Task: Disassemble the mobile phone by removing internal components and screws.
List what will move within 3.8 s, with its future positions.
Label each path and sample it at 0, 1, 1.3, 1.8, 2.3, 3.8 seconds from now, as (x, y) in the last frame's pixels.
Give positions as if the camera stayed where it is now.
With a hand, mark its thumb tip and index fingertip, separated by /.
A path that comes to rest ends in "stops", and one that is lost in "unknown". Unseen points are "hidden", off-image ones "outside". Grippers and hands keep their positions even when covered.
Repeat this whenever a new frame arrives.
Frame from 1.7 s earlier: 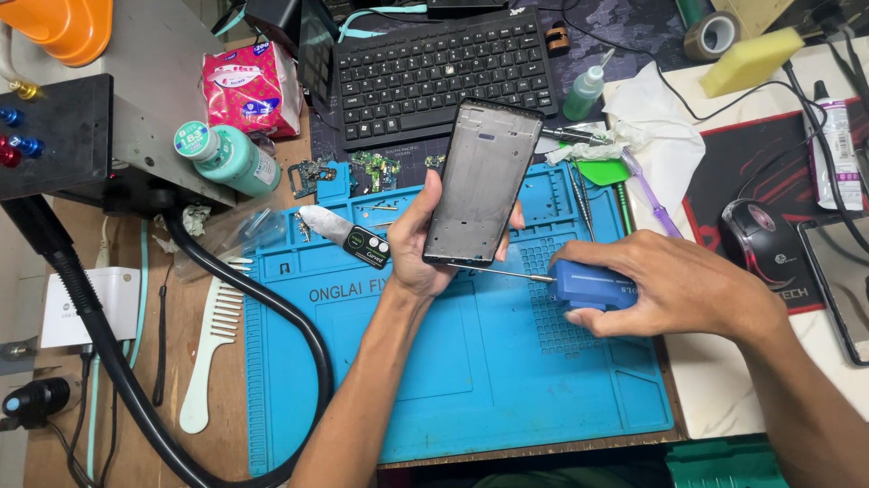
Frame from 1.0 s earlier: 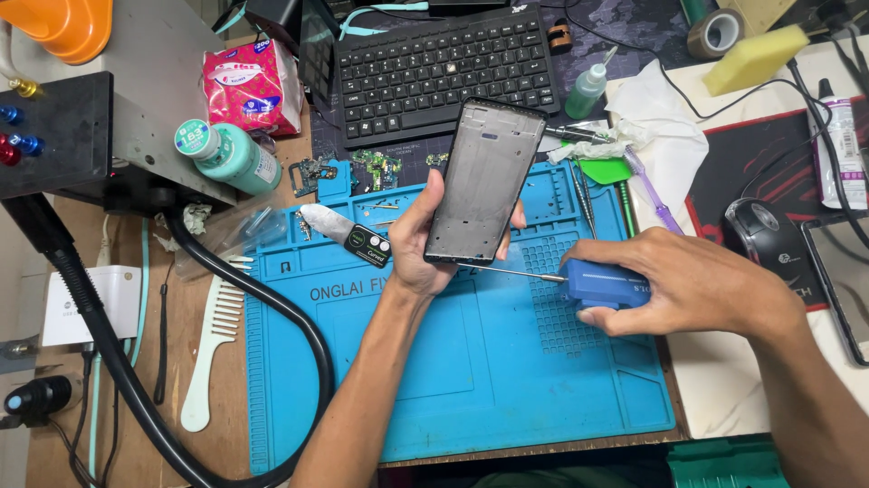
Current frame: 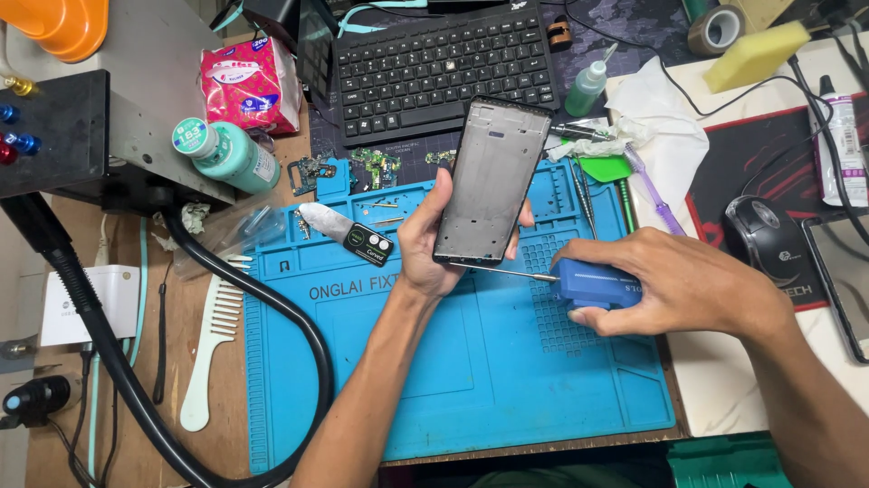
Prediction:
gray phone frame with black rim: (492, 182) (472, 173) (443, 162) (406, 153) (406, 154) (459, 177)
blue electric glue remover tool: (602, 286) (587, 287) (582, 261) (548, 232) (599, 264) (599, 264)
left hand: (444, 170)/(525, 173) (425, 162)/(510, 159) (402, 158)/(476, 146) (433, 170)/(391, 121) (435, 172)/(392, 122) (498, 208)/(456, 139)
right hand: (576, 321)/(569, 285) (557, 320)/(563, 289) (548, 282)/(550, 242) (528, 245)/(545, 194) (594, 190)/(598, 180) (590, 190)/(606, 187)

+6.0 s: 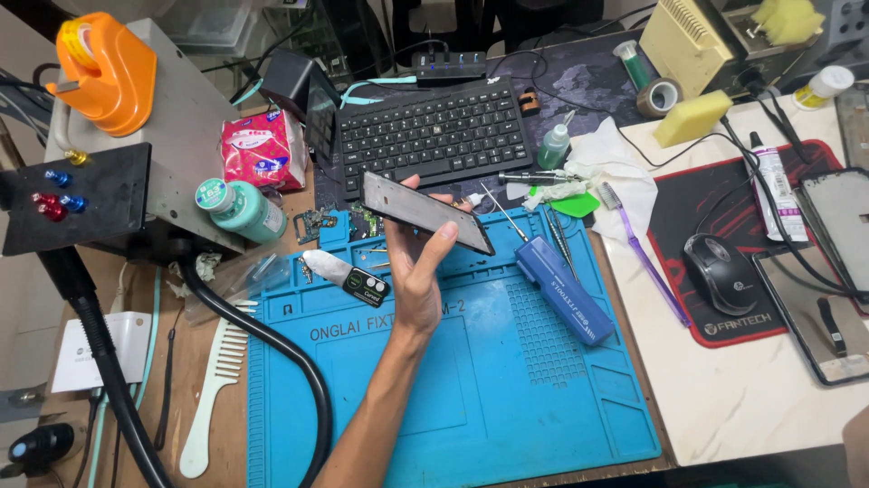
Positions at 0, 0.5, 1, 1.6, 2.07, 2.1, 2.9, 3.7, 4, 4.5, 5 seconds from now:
gray phone frame with black rim: (425, 211) (422, 212) (414, 208) (420, 205) (422, 208) (422, 209) (424, 205) (426, 201) (426, 200) (447, 222) (412, 252)
blue electric glue remover tool: (563, 291) (563, 291) (563, 291) (563, 291) (563, 291) (563, 291) (563, 291) (549, 271) (581, 272) (603, 269) (584, 276)
green-handled precision knife: hidden hidden hidden (602, 235) (590, 258) (592, 260) (646, 225) (659, 297) (694, 312) (714, 307) (548, 263)
left hand: (453, 228)/(415, 179) (451, 229)/(412, 178) (442, 225)/(404, 172) (448, 221)/(411, 172) (446, 225)/(410, 179) (444, 225)/(409, 179) (447, 219)/(413, 174) (461, 218)/(415, 168) (472, 222)/(417, 164) (494, 252)/(441, 176) (454, 263)/(398, 223)
right hand: (803, 144)/(795, 145) (786, 137)/(769, 133) outside/(839, 162) (589, 196)/(569, 192) (546, 211)/(539, 223) (542, 213)/(536, 227) (580, 215)/(574, 213) (518, 286)/(549, 243) (545, 273)/(586, 242) (571, 264)/(618, 239) (527, 255)/(500, 241)

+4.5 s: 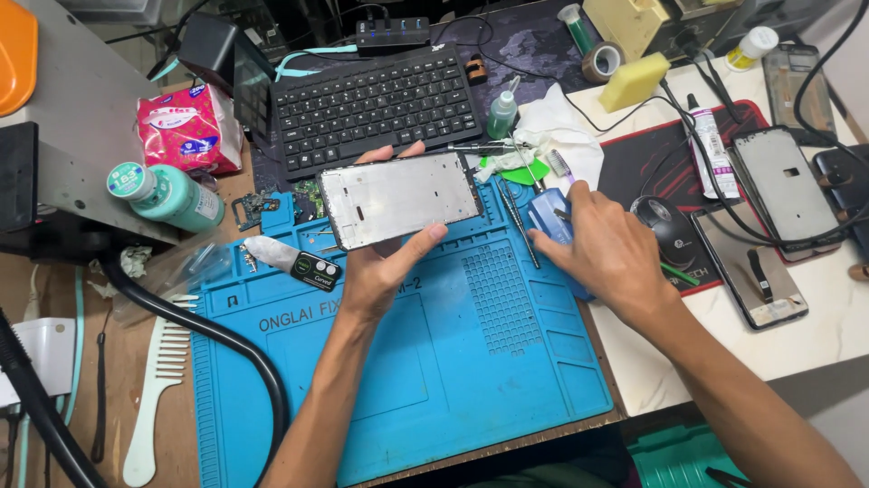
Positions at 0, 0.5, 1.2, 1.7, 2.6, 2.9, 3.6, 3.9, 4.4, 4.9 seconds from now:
gray phone frame with black rim: (401, 198) (366, 233) (389, 279) (382, 277) (386, 276) (385, 276) (386, 277) (387, 277) (374, 269) (366, 280)
blue electric glue remover tool: (561, 237) (541, 249) stops
green-handled precision knife: (665, 267) (508, 235) (521, 252) (503, 306) (492, 319) (489, 317) (486, 312) (489, 314) (512, 325) (504, 328)
left hand: (451, 227)/(391, 149) (412, 242)/(350, 203) (413, 272)/(375, 253) (402, 266)/(365, 251) (408, 270)/(372, 246) (407, 270)/(370, 245) (411, 270)/(373, 244) (408, 269)/(373, 245) (388, 270)/(353, 233) (380, 279)/(345, 246)
right hand: (531, 235)/(575, 207) (486, 228)/(458, 216) (499, 251)/(483, 225) (474, 297)/(476, 281) (468, 300)/(476, 311) (464, 296)/(475, 310) (463, 290)/(470, 304) (465, 290)/(468, 300) (484, 310)/(480, 303) (481, 309)/(477, 305)

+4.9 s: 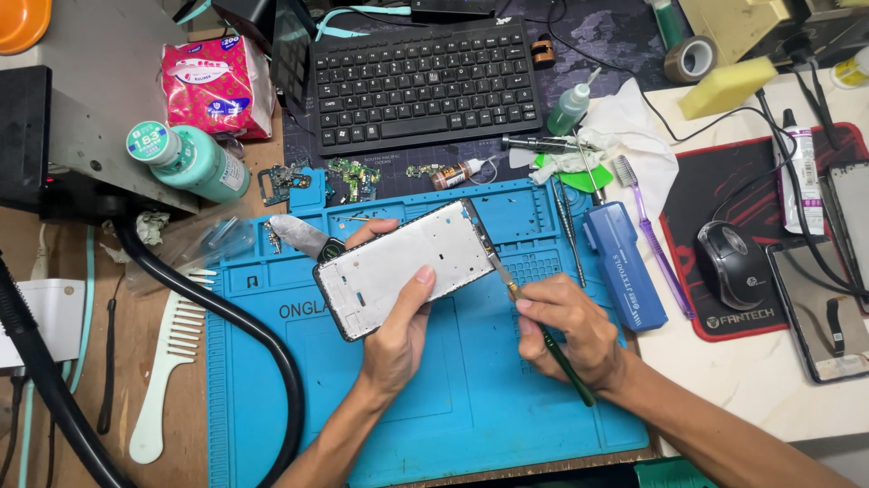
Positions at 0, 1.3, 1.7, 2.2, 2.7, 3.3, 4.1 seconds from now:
green-handled precision knife: (545, 335) (517, 320) (512, 309) (511, 313) (510, 303) (517, 318) (527, 314)
left hand: (421, 269)/(384, 227) (433, 262)/(403, 231) stops
right hand: (521, 311)/(517, 306) (493, 288)/(493, 300) (490, 277)/(490, 288) (487, 279)/(489, 290) (487, 272)/(492, 286) (496, 288)/(500, 304) (495, 286)/(497, 287)

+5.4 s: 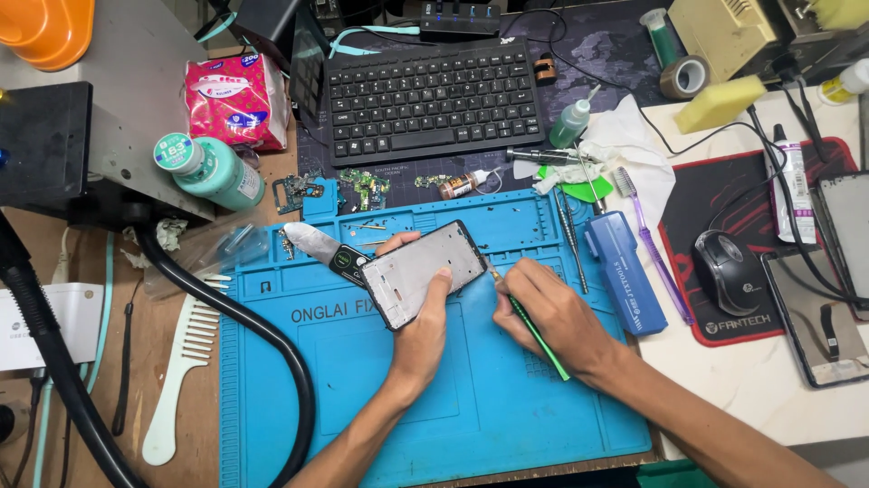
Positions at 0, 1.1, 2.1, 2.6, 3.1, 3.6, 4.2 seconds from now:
green-handled precision knife: (527, 323) (515, 304) (524, 313) (514, 293) (525, 311) (512, 291) (514, 289)
right hand: (498, 292)/(502, 301) (492, 275)/(491, 284) (498, 283)/(499, 290) (489, 267)/(488, 275) (495, 282)/(496, 290) (484, 264)/(485, 271) (488, 262)/(487, 270)

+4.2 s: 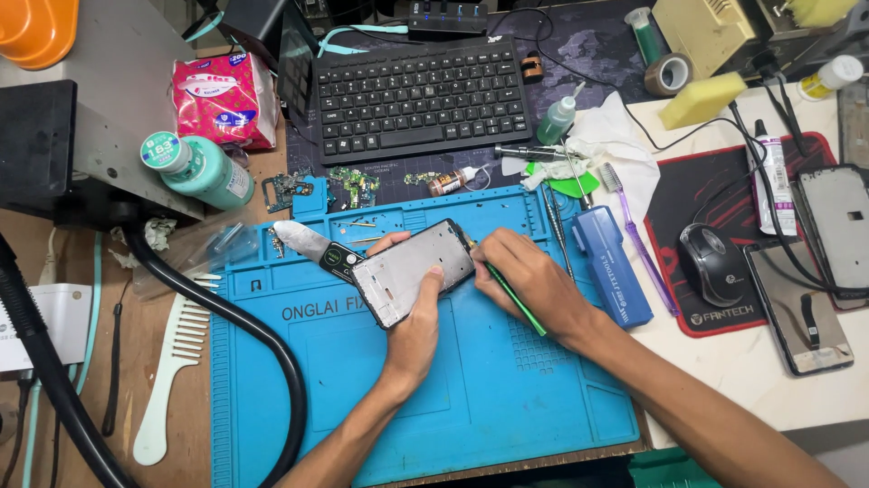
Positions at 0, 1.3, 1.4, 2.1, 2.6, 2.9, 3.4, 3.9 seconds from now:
green-handled precision knife: (505, 286) (520, 311) (517, 313) (506, 304) (518, 325) (508, 303) (531, 331) (522, 318)
right hand: (480, 260)/(479, 268) (486, 281)/(487, 283) (486, 284)/(486, 284) (480, 273)/(478, 279) (491, 293)/(493, 300) (480, 275)/(478, 277) (500, 310)/(505, 305) (492, 287)/(492, 292)

